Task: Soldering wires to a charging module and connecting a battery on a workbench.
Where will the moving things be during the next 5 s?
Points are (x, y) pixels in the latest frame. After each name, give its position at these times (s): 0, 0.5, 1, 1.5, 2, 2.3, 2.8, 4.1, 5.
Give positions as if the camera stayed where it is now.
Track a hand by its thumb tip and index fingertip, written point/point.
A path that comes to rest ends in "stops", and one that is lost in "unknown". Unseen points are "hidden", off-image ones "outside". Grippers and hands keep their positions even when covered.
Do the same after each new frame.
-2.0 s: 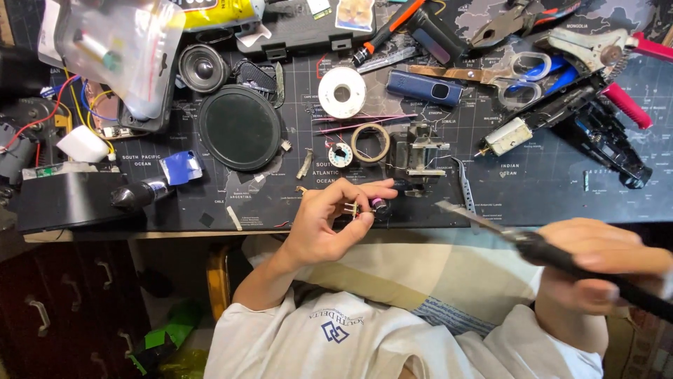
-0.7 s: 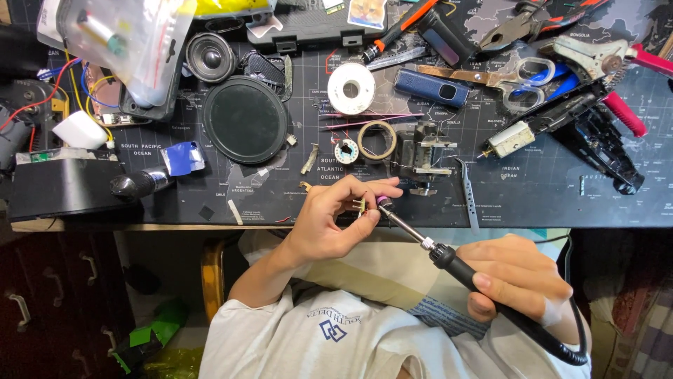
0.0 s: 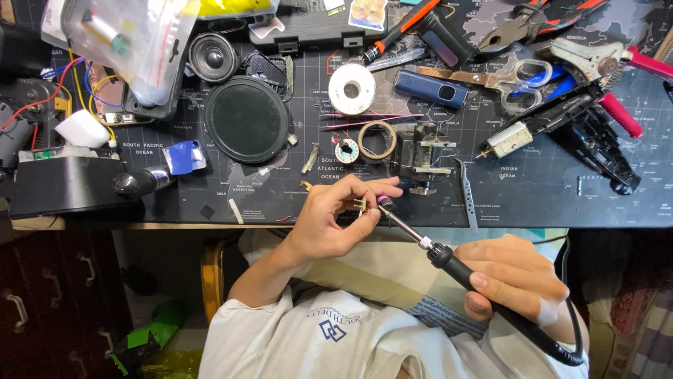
black soldering iron: (471, 278) (472, 283) (470, 287) (470, 289) (469, 291) (475, 295) (515, 308) outside outside
right hand: (476, 299)/(478, 276) (474, 300)/(478, 278) (474, 301)/(476, 280) (472, 301)/(478, 280) (472, 302)/(476, 281) (477, 310)/(484, 286) (527, 324)/(535, 299) (635, 361)/(653, 336) outside

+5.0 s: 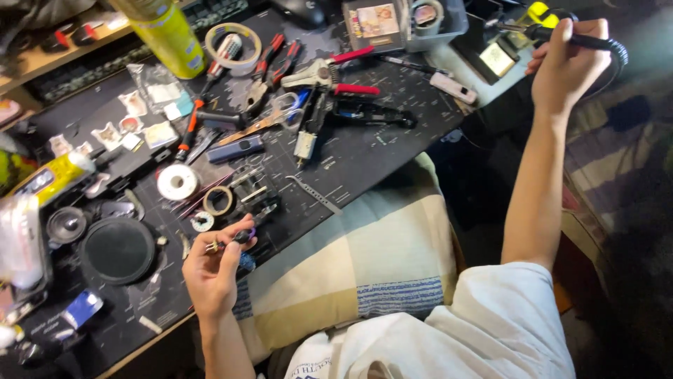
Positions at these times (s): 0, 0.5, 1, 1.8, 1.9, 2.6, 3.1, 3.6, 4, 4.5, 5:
black soldering iron: (557, 36) hidden hidden hidden hidden hidden hidden (527, 22) stops
purple battery with wired charging module: (237, 240) (243, 237) (245, 237) (246, 236) (247, 236) (251, 233) (255, 226) (257, 231) (266, 224) stops
black tape roll with cardboard core: (218, 201) (218, 201) (218, 201) (218, 201) (218, 201) (218, 201) (224, 196) (220, 195) (198, 215) (204, 233) (264, 197)
left hand: (234, 242)/(235, 245) (240, 241)/(238, 244) (241, 243)/(239, 247) (246, 245)/(232, 230) (244, 245)/(231, 228) (238, 249)/(221, 224) (216, 199)/(211, 187) (228, 204)/(217, 188) (202, 225)/(198, 206) (203, 231)/(201, 227) (260, 211)/(263, 216)

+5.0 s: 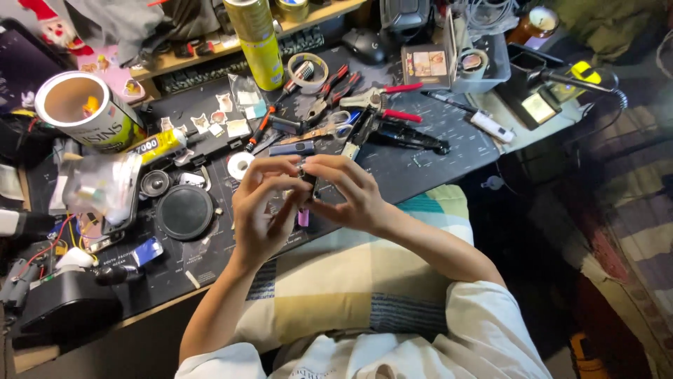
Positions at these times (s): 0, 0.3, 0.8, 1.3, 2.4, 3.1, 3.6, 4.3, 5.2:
black tape roll with cardboard core: (308, 181) (322, 168) (285, 153) (263, 130) (263, 140) (269, 147) (265, 164) (261, 185) (261, 185)
rusty scissors with gray handles: (321, 132) (321, 132) (321, 132) (321, 132) (317, 115) (313, 122) (312, 127) (316, 110) (314, 119)
left hand: (305, 184)/(307, 188) (312, 173)/(316, 175) (282, 137)/(285, 139) (266, 108)/(268, 110) (257, 119)/(258, 117) (263, 121)/(265, 121) (272, 125)/(272, 126) (245, 114)/(248, 112) (284, 189)/(285, 175)
right hand: (298, 199)/(303, 165) (312, 184)/(316, 149) (336, 149)/(350, 92) (377, 126)/(373, 114) (352, 125)/(353, 114) (339, 130)/(336, 118) (332, 135)/(330, 125) (342, 114)/(340, 102) (289, 186)/(285, 188)

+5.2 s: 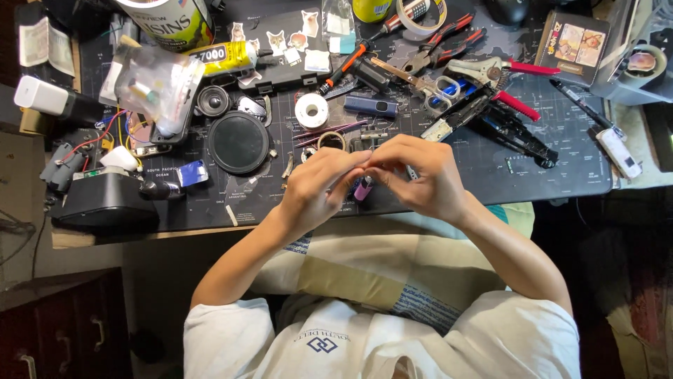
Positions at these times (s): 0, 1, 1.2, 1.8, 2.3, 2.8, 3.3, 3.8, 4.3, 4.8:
purple battery with wired charging module: (362, 189) (351, 192) (344, 195) (338, 193) (336, 193) (341, 193) (342, 194) (340, 191) (343, 196) (348, 196)
left hand: (362, 167)/(372, 154) (350, 199)/(346, 184) (343, 198)/(343, 183) (336, 197)/(337, 180) (339, 193)/(343, 178) (343, 197)/(348, 178) (343, 201)/(352, 183) (344, 199)/(351, 182) (348, 205)/(357, 188) (350, 204)/(361, 188)
right hand: (369, 165)/(365, 167) (370, 183)/(367, 182) (354, 187)/(351, 188) (345, 201)/(346, 180) (352, 187)/(351, 176) (359, 191)/(359, 179) (357, 199)/(357, 183) (355, 195)/(357, 189) (358, 196)/(363, 193) (366, 198)/(368, 197)

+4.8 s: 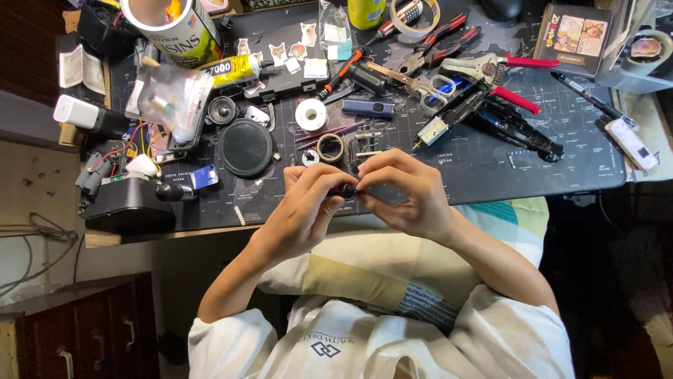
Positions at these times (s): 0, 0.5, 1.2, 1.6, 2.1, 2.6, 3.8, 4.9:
purple battery with wired charging module: (344, 191) (344, 191) (351, 192) (349, 194) (350, 197) (350, 200) (354, 198) (359, 199)
left hand: (342, 196)/(353, 181) (358, 201)/(355, 178) (363, 196)/(359, 177) (357, 194)/(358, 180) (354, 196)/(359, 184) (353, 204)/(361, 183) (359, 198)/(364, 180) (364, 201)/(370, 187)
right hand: (358, 191)/(359, 189) (364, 192)/(360, 192) (371, 191)/(366, 189) (371, 193)/(364, 192) (371, 195)/(363, 196) (369, 198)/(363, 198) (369, 198)/(366, 197) (370, 195)/(377, 198)

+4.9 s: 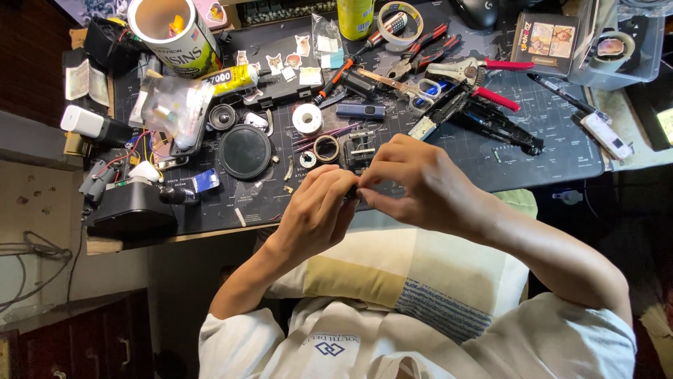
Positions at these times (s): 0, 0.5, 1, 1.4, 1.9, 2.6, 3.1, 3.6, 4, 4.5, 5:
purple battery with wired charging module: (351, 193) (348, 193) (350, 190) (352, 190) (351, 188) (348, 193) (349, 191) (346, 187) (345, 190) (350, 198) (357, 205)
left hand: (357, 195)/(361, 181) (353, 194)/(358, 180) (355, 193)/(359, 175) (357, 191)/(357, 175) (353, 194)/(355, 178) (358, 206)/(352, 185) (358, 199)/(355, 185) (349, 187)/(349, 177) (350, 188)/(347, 181) (358, 194)/(351, 188) (365, 214)/(351, 197)
right hand: (361, 188)/(368, 190) (355, 184)/(360, 183) (354, 183)/(353, 174) (353, 182)/(353, 173) (369, 200)/(366, 162) (353, 187)/(353, 186) (353, 185)/(357, 187) (359, 184)/(352, 182) (354, 183)/(350, 192) (367, 202)/(363, 206) (375, 214)/(373, 220)

